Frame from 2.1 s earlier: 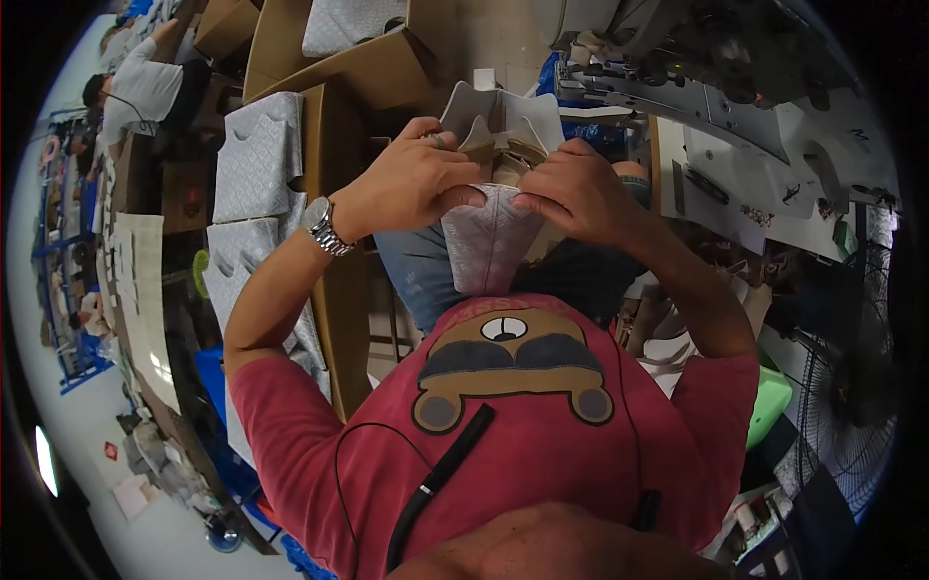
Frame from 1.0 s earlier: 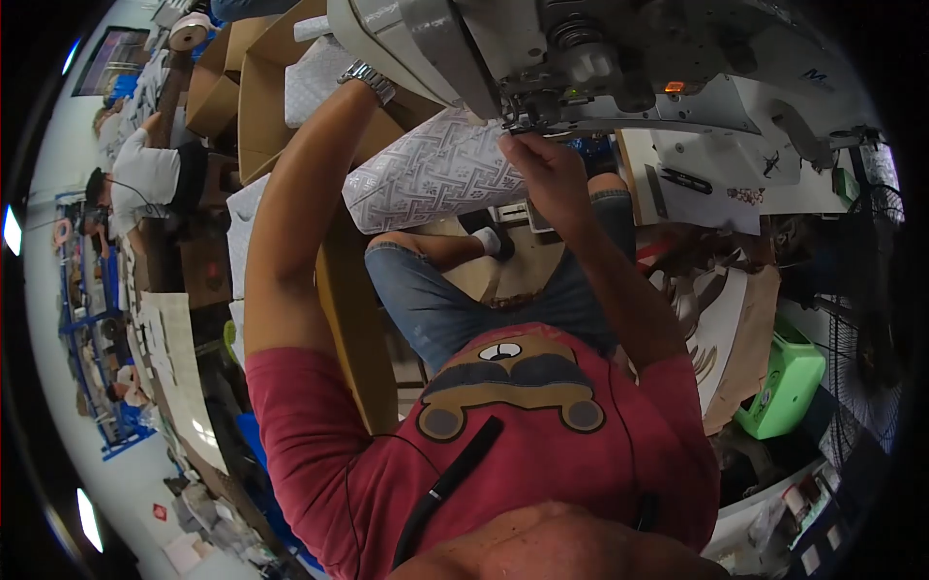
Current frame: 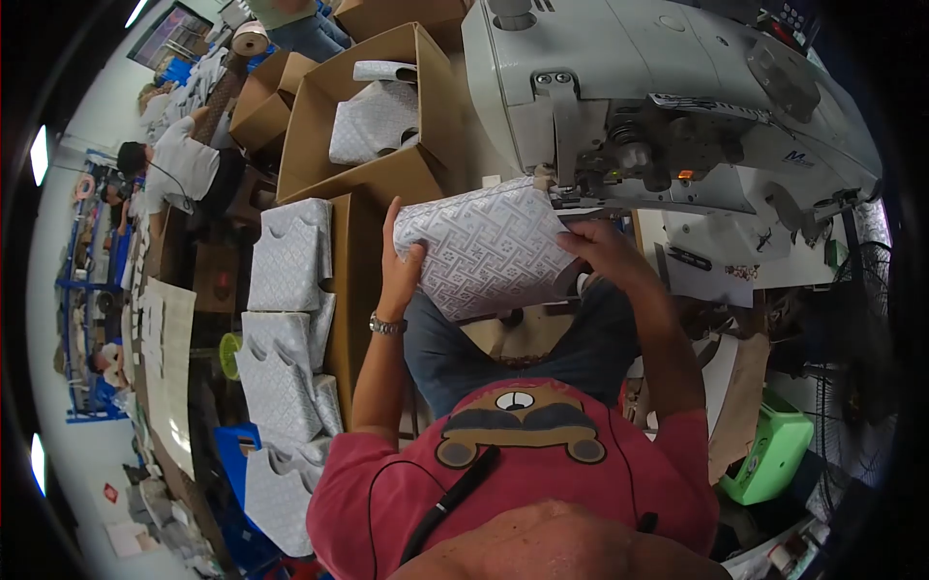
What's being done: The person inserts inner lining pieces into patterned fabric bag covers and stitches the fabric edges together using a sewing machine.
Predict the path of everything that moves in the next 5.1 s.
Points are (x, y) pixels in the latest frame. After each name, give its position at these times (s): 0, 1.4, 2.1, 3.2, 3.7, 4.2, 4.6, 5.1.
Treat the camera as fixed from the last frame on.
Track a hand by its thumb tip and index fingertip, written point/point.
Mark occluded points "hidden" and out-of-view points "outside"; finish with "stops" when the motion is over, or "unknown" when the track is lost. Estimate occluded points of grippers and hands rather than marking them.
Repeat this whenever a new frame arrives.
white patterned fabric bag with lining: (488, 248) (465, 267) (472, 254) (443, 255) (445, 250) (459, 260) (488, 286) (499, 294)
left hand: (422, 244)/(398, 201) (410, 183)/(423, 184) (410, 166)/(427, 169) (425, 150)/(438, 169) (432, 151)/(444, 162) (396, 188)/(418, 198) (395, 265)/(417, 258) (419, 298)/(436, 281)
right hand: (554, 237)/(553, 244) (556, 207)/(558, 215) (548, 241)/(545, 248) (539, 241)/(538, 264) (518, 239)/(518, 265) (520, 212)/(517, 230) (545, 230)/(536, 240) (590, 312)/(586, 308)

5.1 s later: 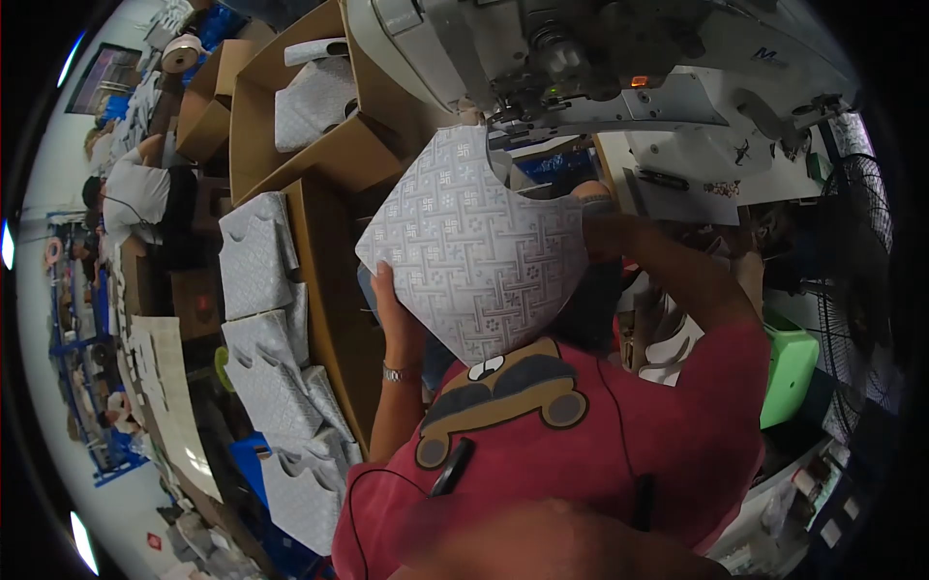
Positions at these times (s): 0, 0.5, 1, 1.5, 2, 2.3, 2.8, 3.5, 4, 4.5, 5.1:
white patterned fabric bag with lining: (472, 244) (455, 236) (468, 241) (463, 241) (466, 239) (449, 235) (450, 234) (453, 234) (453, 234) (456, 235) (461, 237)
left hand: (386, 265)/(402, 244) (432, 290)/(415, 264) (440, 290)/(430, 264) (417, 282)/(432, 262) (432, 290)/(420, 265) (432, 290)/(395, 271) (437, 291)/(399, 271) stops
right hand: (573, 247)/(568, 244) (566, 239)/(549, 229) (582, 236)/(567, 218) (581, 235)/(557, 217) (575, 244)/(566, 216) (506, 214)/(516, 188) (500, 206)/(516, 189) (503, 206)/(510, 189) (501, 204)/(506, 187) (506, 183)/(503, 184) (506, 186)/(505, 197)

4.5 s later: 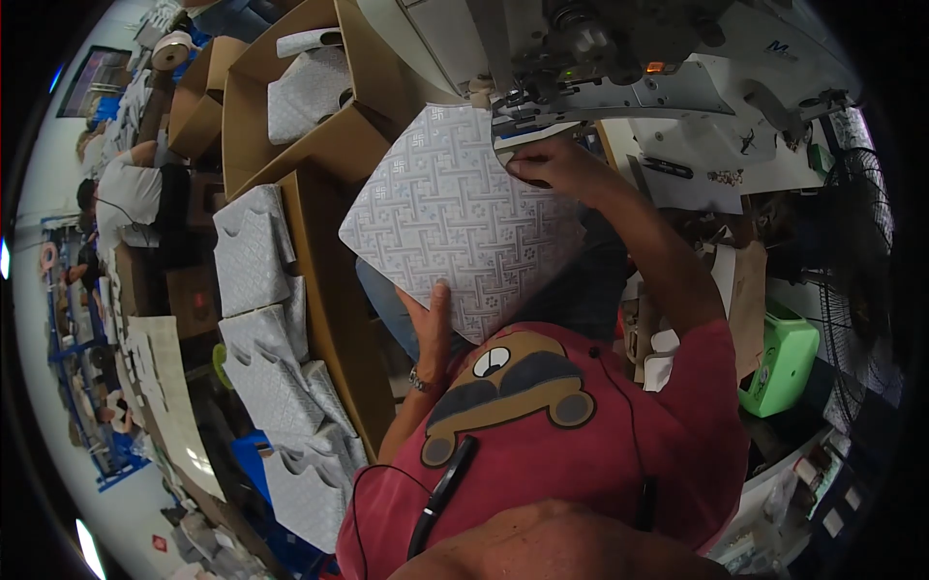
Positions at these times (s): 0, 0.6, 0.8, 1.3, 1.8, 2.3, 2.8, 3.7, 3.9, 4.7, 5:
white patterned fabric bag with lining: (456, 223) (461, 225) (462, 225) (467, 226) (477, 229) (492, 240) (466, 236) (475, 233) (470, 216) (477, 210) (467, 195)
left hand: (440, 283)/(401, 266) (437, 285)/(403, 264) (438, 284)/(404, 264) (437, 284)/(408, 262) (440, 297)/(421, 272) (477, 329)/(472, 293) (389, 263)/(410, 237) (372, 221)/(395, 205) (378, 185)/(398, 177) (394, 185)/(419, 179) (377, 159)/(403, 154)
right hand: (508, 169)/(504, 170) (508, 172)/(507, 183) (506, 173)/(501, 178) (509, 175)/(503, 170) (506, 179)/(513, 174) (509, 161)/(513, 155) (525, 170)/(531, 171) (564, 214)/(562, 226) (549, 245)/(539, 236) (544, 266)/(539, 253) (522, 247)/(526, 252)

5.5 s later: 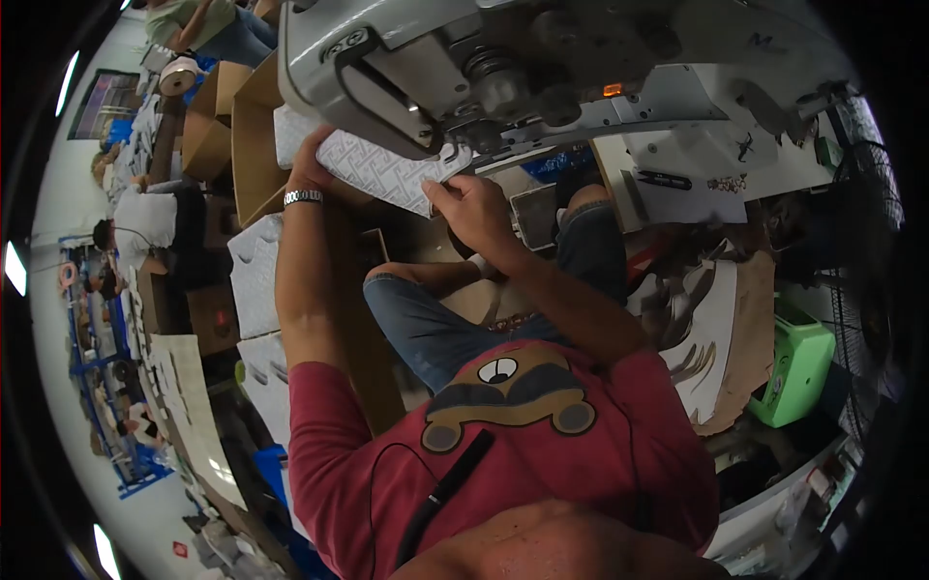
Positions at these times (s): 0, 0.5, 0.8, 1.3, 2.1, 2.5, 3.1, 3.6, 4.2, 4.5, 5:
white patterned fabric bag with lining: (386, 159) (366, 163) (364, 197) (370, 225) (393, 192) (417, 204) (404, 207) (401, 206) (365, 197) (359, 204) (350, 204)
left hand: (327, 122)/(345, 118) (308, 169)/(329, 155) (320, 260)/(312, 233) (360, 300)/(338, 285) (336, 204)/(361, 200) (426, 175)/(408, 146) (405, 137)/(396, 140) (318, 217)/(324, 193) (295, 211)/(291, 190) (287, 194)/(297, 182) (295, 134)/(329, 144)
right hand: (427, 188)/(444, 205) (427, 182)/(437, 198) (447, 201)/(445, 199) (466, 172)/(466, 164) (461, 167)/(471, 171) (449, 180)/(458, 182) (428, 142)/(439, 156) (427, 140)/(431, 155) (448, 166)/(452, 154) (434, 148)/(446, 147) (421, 134)/(423, 165)

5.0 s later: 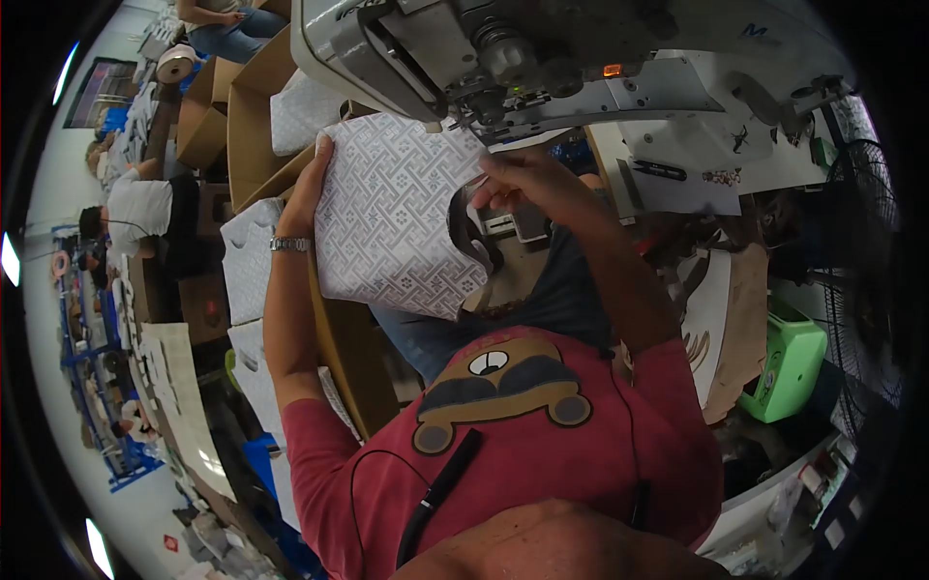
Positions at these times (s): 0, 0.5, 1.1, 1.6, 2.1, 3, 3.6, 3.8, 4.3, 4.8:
white patterned fabric bag with lining: (395, 217) (387, 203) (371, 184) (397, 217) (445, 237) (448, 219) (445, 216) (437, 215) (432, 203) (439, 206)
left hand: (329, 138)/(363, 148) (320, 128)/(351, 138) (321, 99)/(346, 113) (315, 212)/(320, 198) (384, 284)/(368, 270) (349, 233)/(362, 215) (378, 255)/(403, 231) (369, 246)/(388, 224) (368, 238)/(376, 217) (369, 238)/(383, 218)
right hand: (481, 157)/(477, 185) (471, 167)/(469, 181) (437, 145)/(443, 175) (445, 149)/(450, 162) (473, 174)/(478, 169) (470, 152)/(486, 148) (529, 212)/(515, 202) (516, 241)/(501, 226) (511, 215)/(503, 197) (500, 157)/(488, 166)

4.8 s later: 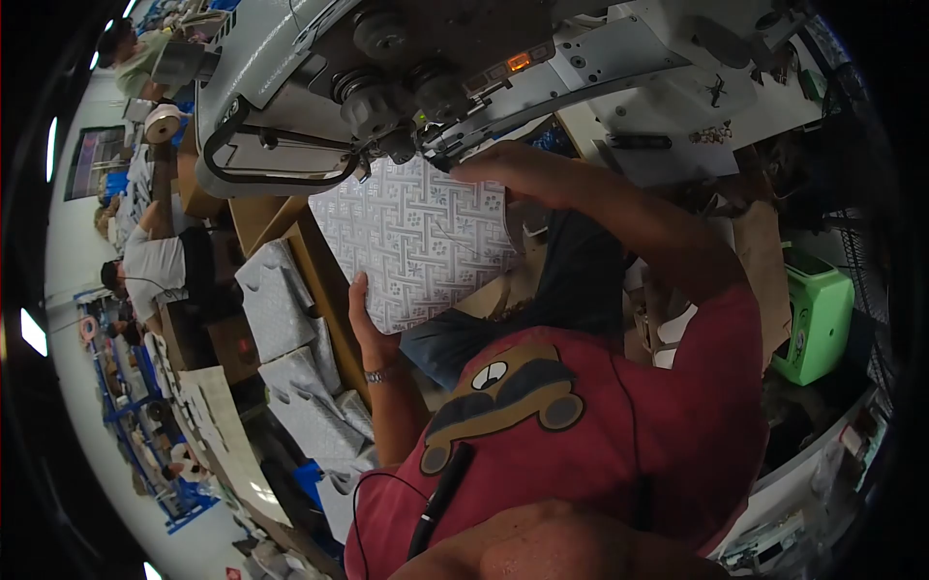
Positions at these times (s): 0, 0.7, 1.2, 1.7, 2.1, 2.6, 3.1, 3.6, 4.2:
white patterned fabric bag with lining: (414, 235) (395, 227) (360, 183) (347, 177) (337, 191) (346, 248) (342, 201) (385, 221) (454, 270)
left hand: (357, 276)/(371, 251) (330, 252)/(345, 231) (286, 151)/(304, 144) (294, 140)/(309, 130) (290, 206)/(301, 192) (332, 318)/(319, 307) (270, 237)/(285, 222) (355, 203)/(346, 192) (452, 244)/(428, 224)
right hand: (455, 179)/(450, 187) (441, 173)/(447, 172) (416, 172)/(421, 191) (400, 170)/(405, 196) (401, 168)/(405, 188) (449, 188)/(443, 182) (434, 176)/(435, 173) (428, 174)/(433, 170) (441, 246)/(431, 229)

